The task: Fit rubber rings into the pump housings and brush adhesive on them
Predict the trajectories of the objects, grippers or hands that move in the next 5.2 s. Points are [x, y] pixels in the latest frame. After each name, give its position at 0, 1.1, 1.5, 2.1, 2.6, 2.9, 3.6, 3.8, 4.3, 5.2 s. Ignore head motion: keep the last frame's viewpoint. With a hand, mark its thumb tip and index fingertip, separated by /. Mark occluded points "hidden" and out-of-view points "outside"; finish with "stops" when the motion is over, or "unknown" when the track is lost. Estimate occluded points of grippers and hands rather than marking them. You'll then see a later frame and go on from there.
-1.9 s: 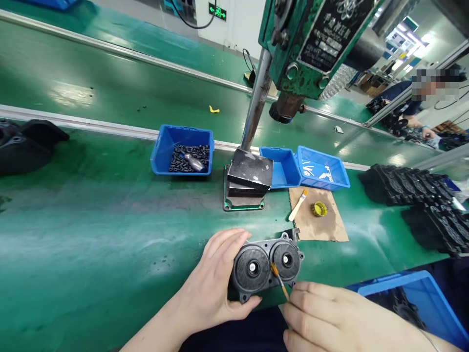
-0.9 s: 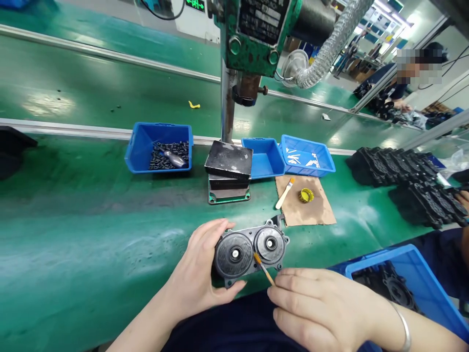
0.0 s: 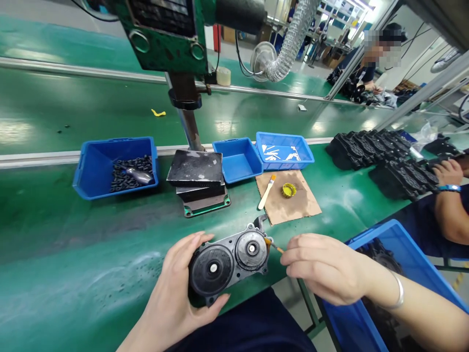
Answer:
wooden-handled adhesive brush: [282, 252] [286, 227] [268, 223] [268, 212] [279, 208] [302, 228] [298, 253] [297, 238] [286, 281] [238, 290]
right hand: [305, 275]/[287, 280] [286, 230]/[286, 228] [266, 226]/[266, 227] [270, 213]/[266, 215] [280, 205]/[278, 211] [304, 230]/[298, 230] [316, 271]/[307, 272] [304, 247]/[297, 246] [314, 311]/[296, 315] [265, 330]/[241, 333]

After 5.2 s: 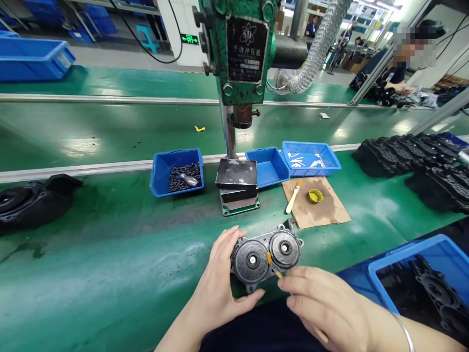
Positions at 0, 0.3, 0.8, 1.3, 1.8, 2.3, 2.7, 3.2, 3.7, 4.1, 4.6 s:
black pump housing with two round rubber discs: [267, 258] [271, 253] [277, 251] [281, 249] [283, 245] [285, 257] [283, 258] [283, 260] [273, 268] [269, 268] [264, 267]
wooden-handled adhesive brush: [280, 276] [264, 304] [270, 298] [258, 287] [255, 274] [270, 243] [263, 238] [265, 226] [265, 232] [278, 229] [283, 236]
left hand: [256, 280]/[240, 234] [260, 286]/[238, 235] [260, 288]/[235, 238] [262, 298]/[224, 237] [259, 296]/[218, 239] [260, 295]/[221, 238] [259, 293]/[216, 237] [256, 289]/[220, 236] [252, 282]/[221, 235] [253, 280]/[224, 235] [252, 278]/[226, 233]
right hand: [307, 312]/[286, 310] outside [299, 351]/[275, 342] [268, 314]/[248, 325] [249, 292]/[226, 305] [243, 252]/[236, 253] [238, 237]/[237, 234] [246, 217]/[252, 217] [257, 222]/[261, 221] [273, 222]/[276, 221] [283, 232]/[287, 232]

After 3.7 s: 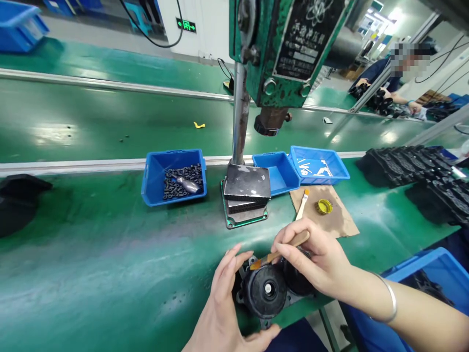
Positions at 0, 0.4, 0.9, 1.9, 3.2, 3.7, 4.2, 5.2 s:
black pump housing with two round rubber discs: [278, 284] [277, 282] [276, 282] [270, 278] [276, 255] stops
wooden-handled adhesive brush: [280, 251] [296, 249] [304, 258] [376, 211] [340, 212] stops
black pump cover with spout: hidden hidden hidden hidden [427, 295] outside outside outside
left hand: [266, 311]/[234, 260] [266, 308]/[237, 259] [266, 306]/[240, 257] [265, 298]/[244, 246] unknown
right hand: [282, 249]/[285, 247] [300, 248]/[304, 248] [313, 262]/[321, 265] [399, 225]/[394, 222] [434, 304]/[440, 298] outside outside/[466, 292] outside

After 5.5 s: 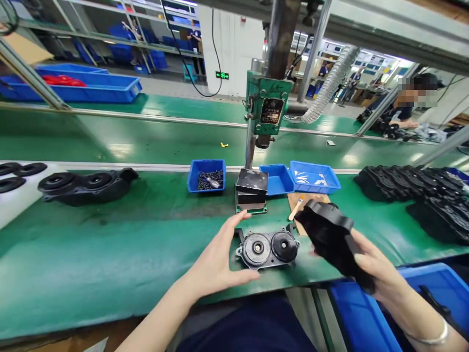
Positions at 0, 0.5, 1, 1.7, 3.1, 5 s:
black pump housing with two round rubber discs: [269, 250] [250, 258] [253, 266] [263, 270] [266, 263] [408, 230]
black pump cover with spout: [333, 240] [269, 238] [259, 242] [256, 245] [235, 247] [444, 214]
left hand: [260, 274]/[248, 214] [261, 282]/[246, 220] [258, 282]/[248, 225] [257, 280]/[257, 236] [249, 259]/[247, 238] unknown
right hand: [351, 258]/[323, 231] [291, 257]/[278, 236] [285, 258]/[266, 242] [281, 261]/[263, 244] [263, 263]/[247, 228] [411, 214]/[420, 208]

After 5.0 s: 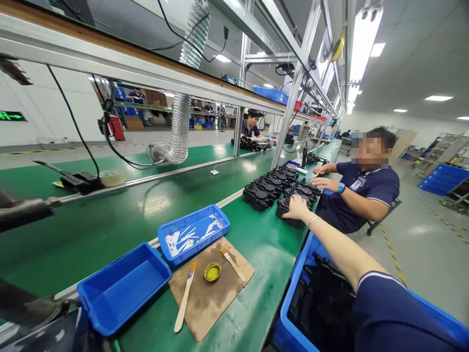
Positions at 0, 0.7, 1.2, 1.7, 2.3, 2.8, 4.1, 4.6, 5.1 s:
wooden-handled adhesive brush: [233, 264] [233, 264] [233, 264] [233, 264] [238, 262] [221, 277] outside outside outside

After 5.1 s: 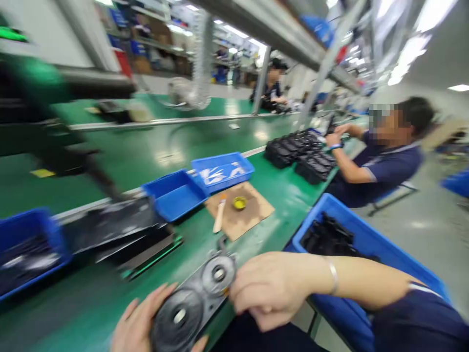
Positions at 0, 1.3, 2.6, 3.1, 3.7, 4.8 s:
wooden-handled adhesive brush: [229, 292] [222, 238] [213, 236] [244, 251] [230, 252] outside
left hand: [212, 308]/[197, 275] [192, 330]/[159, 294] [188, 332]/[163, 294] [190, 332]/[163, 291] [190, 329]/[157, 290] [188, 346]/[153, 301]
right hand: [238, 331]/[231, 324] [241, 247]/[234, 244] [232, 244]/[230, 244] [261, 268]/[257, 269] [252, 259]/[242, 265] outside

